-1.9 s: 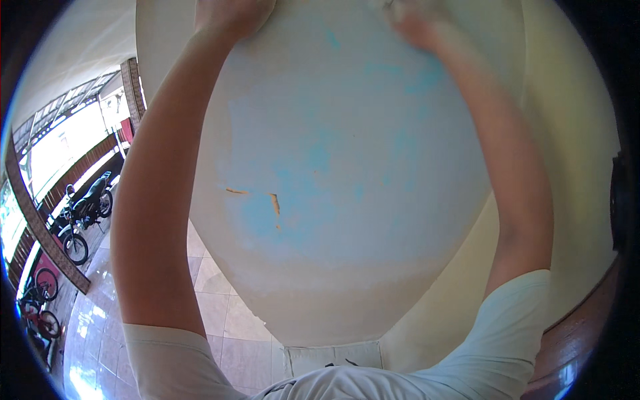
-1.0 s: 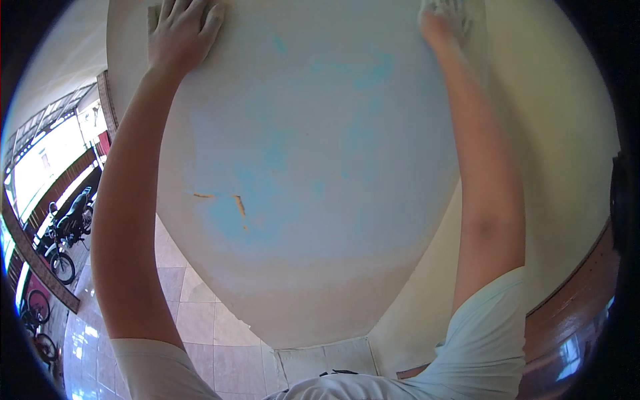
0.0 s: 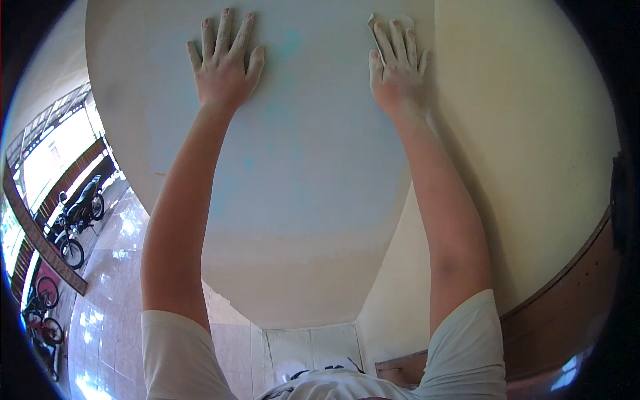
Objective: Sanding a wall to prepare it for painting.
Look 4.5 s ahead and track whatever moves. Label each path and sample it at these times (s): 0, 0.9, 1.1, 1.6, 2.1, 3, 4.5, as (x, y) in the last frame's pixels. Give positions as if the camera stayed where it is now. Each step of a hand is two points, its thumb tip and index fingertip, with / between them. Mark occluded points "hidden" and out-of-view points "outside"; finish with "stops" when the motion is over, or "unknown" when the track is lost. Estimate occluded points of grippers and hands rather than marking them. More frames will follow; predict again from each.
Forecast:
dusty folded sandpaper: (391, 32) (379, 66) (364, 144) (345, 197) (331, 237) (337, 212) (316, 247)
left hand: (260, 46)/(254, 14) (273, 103)/(273, 71) (268, 122)/(267, 91) (280, 142)/(281, 114) (285, 165)/(288, 139) (226, 203)/(228, 180) (237, 226)/(231, 204)
right hand: (374, 53)/(378, 25) (357, 67)/(363, 35) (343, 159)/(347, 134) (323, 80)/(328, 44) (314, 247)/(316, 230) (317, 224)/(324, 201) (297, 255)/(303, 241)

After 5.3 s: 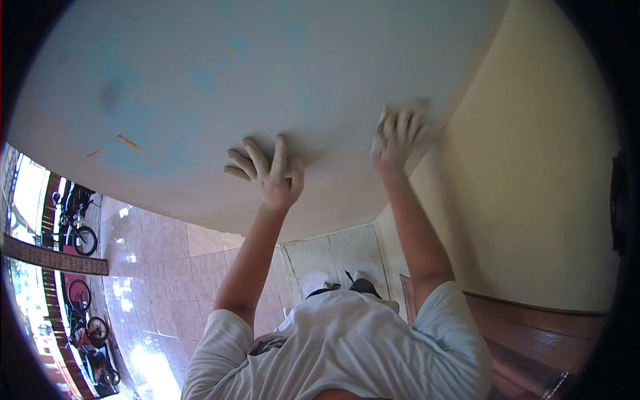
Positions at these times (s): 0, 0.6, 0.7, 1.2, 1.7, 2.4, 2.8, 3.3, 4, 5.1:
dusty folded sandpaper: (404, 118) (389, 157) (399, 137) (372, 130) (351, 160) (333, 133) (266, 104) (268, 5) outside hidden
left hand: (293, 158)/(277, 134) (303, 161)/(295, 140) (311, 160)/(303, 139) (328, 175)/(332, 156) (307, 202)/(304, 181) (263, 185)/(241, 173) (194, 149)/(168, 136) (124, 104)/(94, 89) unknown
right hand: (376, 131)/(385, 109) (365, 162)/(369, 147) (369, 145)/(375, 128) (339, 145)/(344, 125) (329, 175)/(334, 156) (303, 154)/(313, 129) (250, 134)/(238, 107) (271, 40)/(229, 20) outside unknown

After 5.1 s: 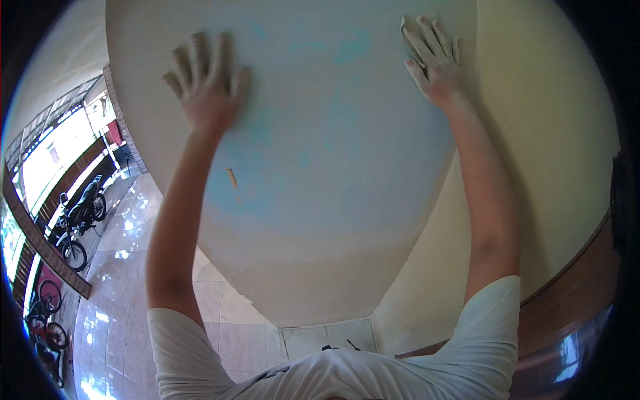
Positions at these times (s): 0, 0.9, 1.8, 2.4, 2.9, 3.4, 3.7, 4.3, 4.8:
dusty folded sandpaper: (422, 37) hidden (412, 220) (409, 196) (442, 74) (396, 269) (390, 254) (388, 246) (303, 55)
left hand: (245, 68)/(225, 34) (348, 16)/outside outside (365, 14)/outside (394, 108)/(416, 78) (383, 209)/(402, 188) (385, 268)/(381, 243) (380, 227)/(400, 227) (305, 83)/(301, 80)
right hand: (400, 63)/(397, 31) outside (393, 231)/(401, 213) (386, 206)/(394, 187) (422, 88)/(429, 62) (394, 273)/(395, 268) (396, 247)/(393, 246) (386, 234)/(393, 220) (428, 182)/(440, 164)

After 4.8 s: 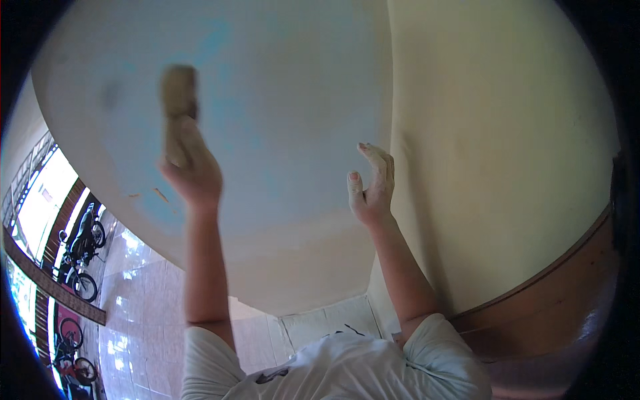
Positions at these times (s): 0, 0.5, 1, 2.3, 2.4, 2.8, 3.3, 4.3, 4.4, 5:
dusty folded sandpaper: (180, 95) (296, 48) (357, 30) (332, 64) (283, 10) (128, 46) (83, 131) (219, 158) (214, 154) outside
left hand: (184, 122)/(188, 115) (299, 71)/(317, 41) (346, 46)/(369, 28) (323, 84)/(349, 66) (284, 36)/(303, 9) (140, 31)/(134, 5) (100, 129)/(81, 117) (204, 158)/(214, 149) (203, 150)/(208, 145) (141, 133)/(123, 108)
right hand: (349, 171)/(360, 148) (326, 181)/(328, 162) (325, 182)/(327, 164) (336, 200)/(339, 182) (323, 198)/(327, 178) (308, 101)/(305, 68) (321, 58)/(331, 23) (262, 118)/(240, 127) (220, 149)/(208, 143) (301, 15)/outside

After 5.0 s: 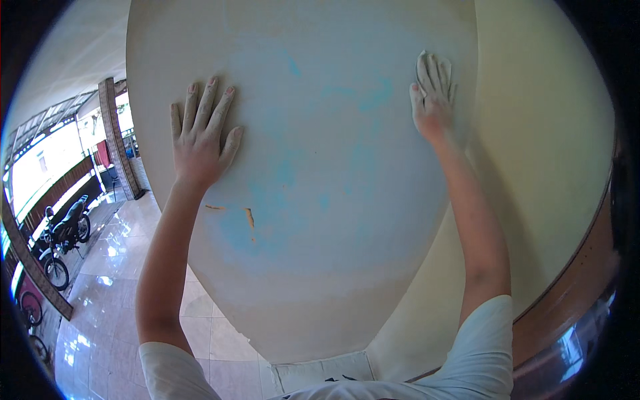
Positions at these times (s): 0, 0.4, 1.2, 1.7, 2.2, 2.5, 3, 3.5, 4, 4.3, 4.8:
dusty folded sandpaper: (435, 72) (432, 27) (334, 52) (308, 25) (334, 15) (304, 27) (313, 31) (323, 35) (325, 94) (318, 42) (326, 70)
right hand: (415, 82)/(423, 56) (411, 30)/(420, 6) (331, 84)/(312, 56) (299, 51)/(284, 18) (305, 24)/outside (308, 56)/(289, 25) (322, 20)/outside (311, 45)/(299, 17) (332, 121)/(309, 103) (315, 59)/(305, 33) (319, 98)/(305, 73)

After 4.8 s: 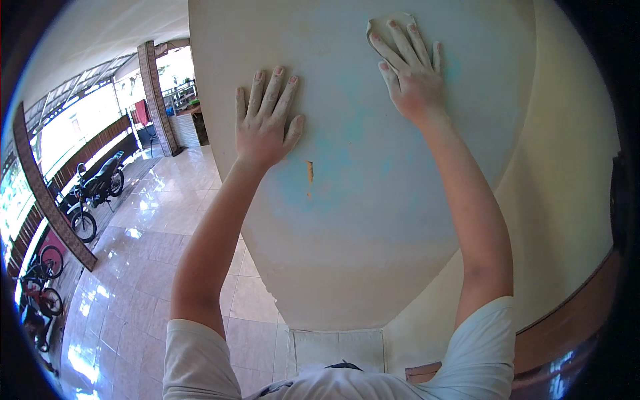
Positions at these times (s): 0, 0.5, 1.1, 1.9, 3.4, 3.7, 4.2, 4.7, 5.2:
dusty folded sandpaper: (392, 36) (381, 45) (368, 33) (349, 18) (336, 46) (305, 63) (291, 82) (299, 60) (302, 30)
right hand: (384, 62)/(372, 36) (378, 70)/(358, 45) unknown

